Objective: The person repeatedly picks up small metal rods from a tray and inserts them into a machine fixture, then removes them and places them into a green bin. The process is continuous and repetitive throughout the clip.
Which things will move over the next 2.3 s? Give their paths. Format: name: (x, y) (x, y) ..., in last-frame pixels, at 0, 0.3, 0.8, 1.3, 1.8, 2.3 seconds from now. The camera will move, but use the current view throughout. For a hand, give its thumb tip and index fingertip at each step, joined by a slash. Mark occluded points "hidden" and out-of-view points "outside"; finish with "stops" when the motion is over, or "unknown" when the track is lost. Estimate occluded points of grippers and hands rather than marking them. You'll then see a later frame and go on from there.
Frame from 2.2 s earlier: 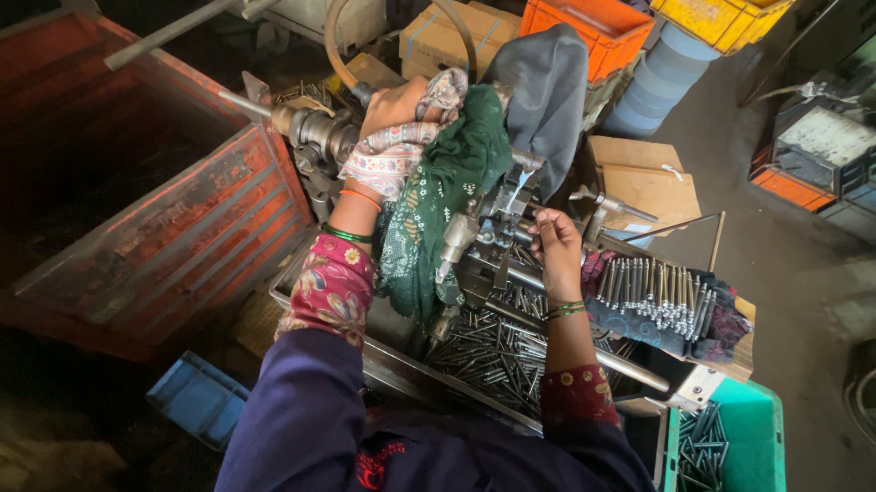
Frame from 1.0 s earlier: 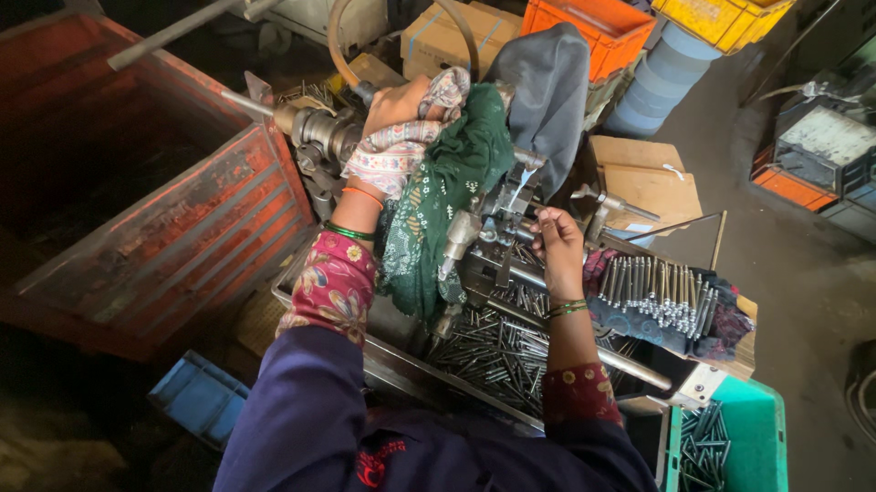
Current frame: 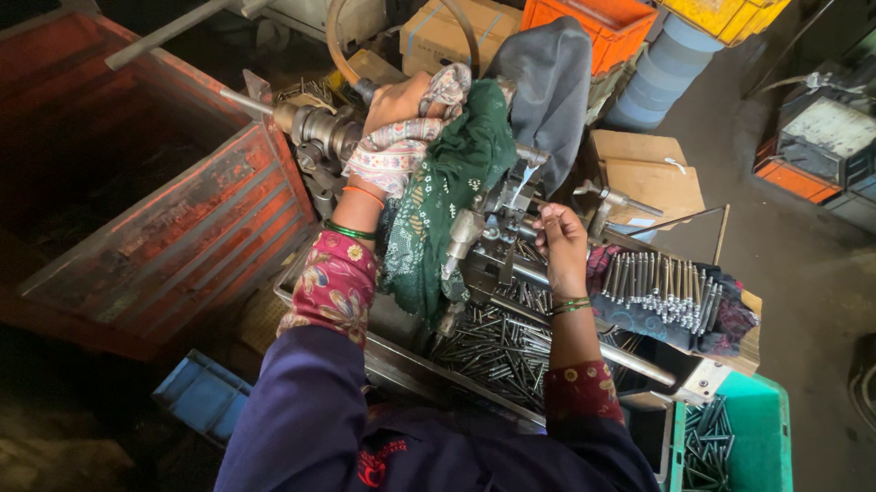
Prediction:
small metal rod: (534, 202) (532, 202) (532, 198) (513, 203) (519, 209) (518, 210)
left hand: (447, 104)/(427, 99) (452, 105)/(427, 97) (456, 107)/(430, 93) (458, 107)/(433, 97) (461, 108)/(433, 99) (466, 112)/(435, 99)
right hand: (549, 209)/(541, 211) (547, 210)/(540, 209) (541, 210)/(536, 208) (521, 202)/(529, 212) (532, 210)/(531, 222) (529, 207)/(528, 220)

